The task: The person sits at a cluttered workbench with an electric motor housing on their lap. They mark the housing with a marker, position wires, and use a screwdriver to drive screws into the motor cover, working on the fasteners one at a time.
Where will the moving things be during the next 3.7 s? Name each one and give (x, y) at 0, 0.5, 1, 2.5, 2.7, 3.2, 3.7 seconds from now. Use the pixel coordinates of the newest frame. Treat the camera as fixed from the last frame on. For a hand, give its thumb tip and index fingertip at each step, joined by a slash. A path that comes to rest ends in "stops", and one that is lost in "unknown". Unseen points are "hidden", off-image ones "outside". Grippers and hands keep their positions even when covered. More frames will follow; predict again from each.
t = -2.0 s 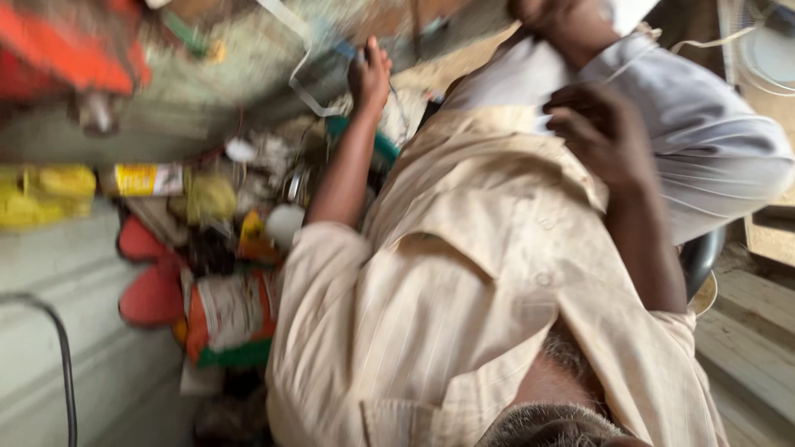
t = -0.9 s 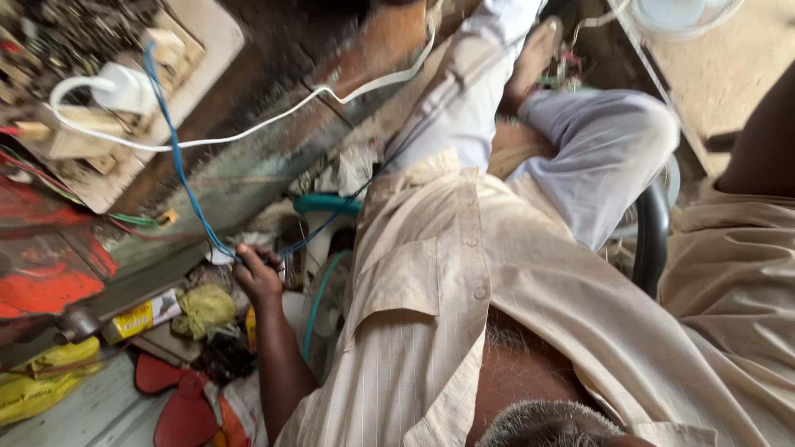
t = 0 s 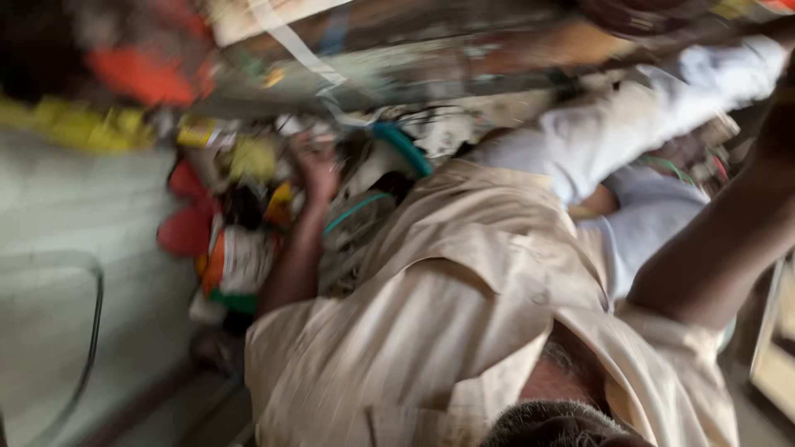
blue test lead wire: (333, 35) (351, 47) (381, 67) outside outside outside outside
black test lead wire with blue tip: hidden hidden (623, 132) outside outside outside (752, 28)
left hand: (330, 125)/(306, 114) (408, 14)/outside (481, 115)/(475, 94) outside outside outside outside

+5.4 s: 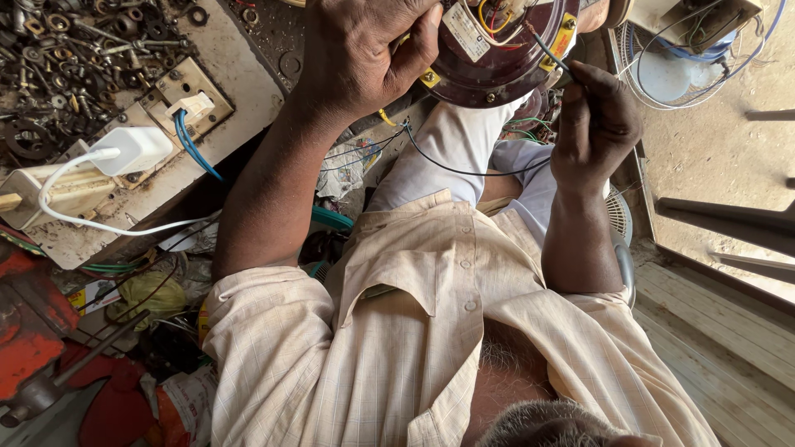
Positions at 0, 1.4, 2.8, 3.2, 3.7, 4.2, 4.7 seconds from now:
blue test lead wire: (385, 118) (387, 119) (398, 117) (397, 116) (467, 57) (483, 58) (430, 57)
black test lead wire with blue tip: (551, 55) (582, 48) (546, 46) (553, 50) (560, 85) (547, 96) (536, 99)
left hand: (431, 7)/outside (430, 10)/(444, 0) (426, 15)/outside (419, 12)/outside (469, 58)/(478, 21) (464, 62)/(481, 37) (417, 89)/(419, 57)
right hand: (578, 87)/(576, 72) (607, 81)/(610, 62) (570, 77)/(571, 59) (577, 83)/(581, 63) (581, 123)/(581, 112) (565, 132)/(567, 118) (558, 127)/(560, 113)

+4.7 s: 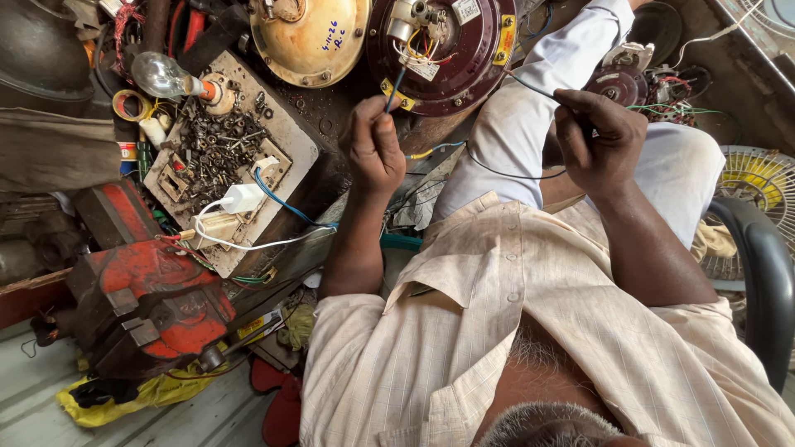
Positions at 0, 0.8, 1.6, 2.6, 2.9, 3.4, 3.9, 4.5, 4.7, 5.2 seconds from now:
blue test lead wire: (395, 89) (377, 31) (393, 29) (382, 45) (389, 86) (442, 106) (444, 114) (444, 108) (445, 108) (451, 89)
black test lead wire with blue tip: (534, 89) (519, 89) (537, 92) (538, 85) (530, 85) (490, 62) (476, 53) (472, 57) (481, 51) (481, 52)
left hand: (392, 114)/(388, 93) (404, 31)/(380, 16) (420, 14)/outside (389, 58)/(380, 28) (393, 105)/(391, 76) (436, 120)/(429, 123) (438, 133)/(435, 138) (445, 130)/(441, 135) (446, 130)/(442, 136) (454, 113)/(448, 121)
right hand: (568, 108)/(562, 95) (552, 108)/(546, 96) (567, 112)/(561, 103) (568, 103)/(565, 95) (559, 103)/(555, 93) (523, 82)/(519, 73) (508, 72)/(503, 64) (500, 85)/(497, 74) (510, 73)/(507, 65) (507, 75)/(502, 68)

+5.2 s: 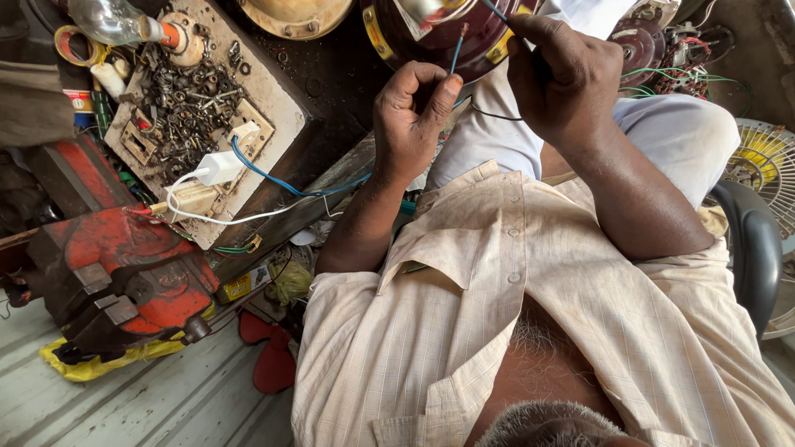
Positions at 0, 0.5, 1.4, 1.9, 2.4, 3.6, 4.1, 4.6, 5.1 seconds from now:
blue test lead wire: (456, 53) (443, 71) (432, 26) (357, 25) (389, 93) (420, 70) (419, 41) (403, 42) (405, 47)
black test lead wire with blue tip: (494, 10) (570, 15) (559, 16) (555, 24) (534, 38) (518, 89) (514, 88) (510, 87) (502, 29)
left hand: (457, 82)/(450, 91) (438, 100)/(433, 105) (452, 24)/(424, 32) (386, 8)/outside outside (414, 95)/(408, 87) (417, 65)/(410, 54) (401, 68)/(391, 56) (405, 75)/(396, 62)
right hand: (522, 40)/(518, 33) (580, 32)/(577, 18) (571, 46)/(575, 32) (567, 54)/(571, 38) (557, 67)/(557, 50) (555, 0)/(538, 9) unknown

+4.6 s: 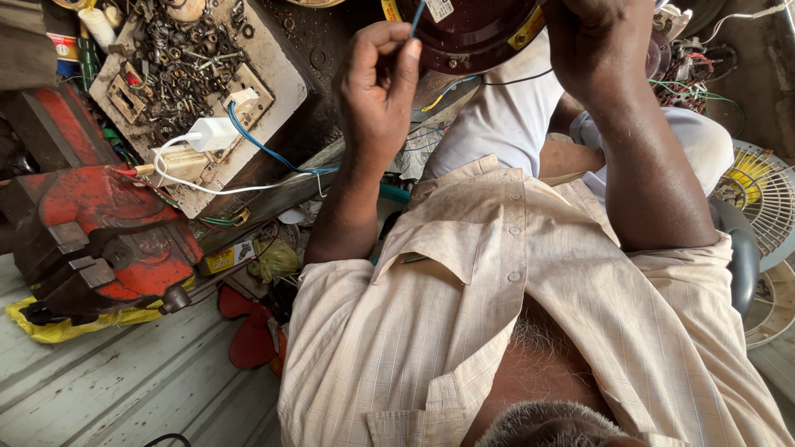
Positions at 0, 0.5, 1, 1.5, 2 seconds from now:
blue test lead wire: (417, 19) (419, 24) (485, 84) (447, 113) (262, 247)
black test lead wire with blue tip: (522, 78) (521, 16) (475, 137) (465, 146) hidden
left hand: (413, 46)/(404, 32) (416, 54)/(408, 39) (475, 101)/(480, 82) (456, 135)/(456, 124) (365, 242)/(371, 218)
right hand: outside (551, 45)/(552, 27) (484, 116)/(497, 100) (456, 165)/(459, 143) (440, 167)/(442, 157)

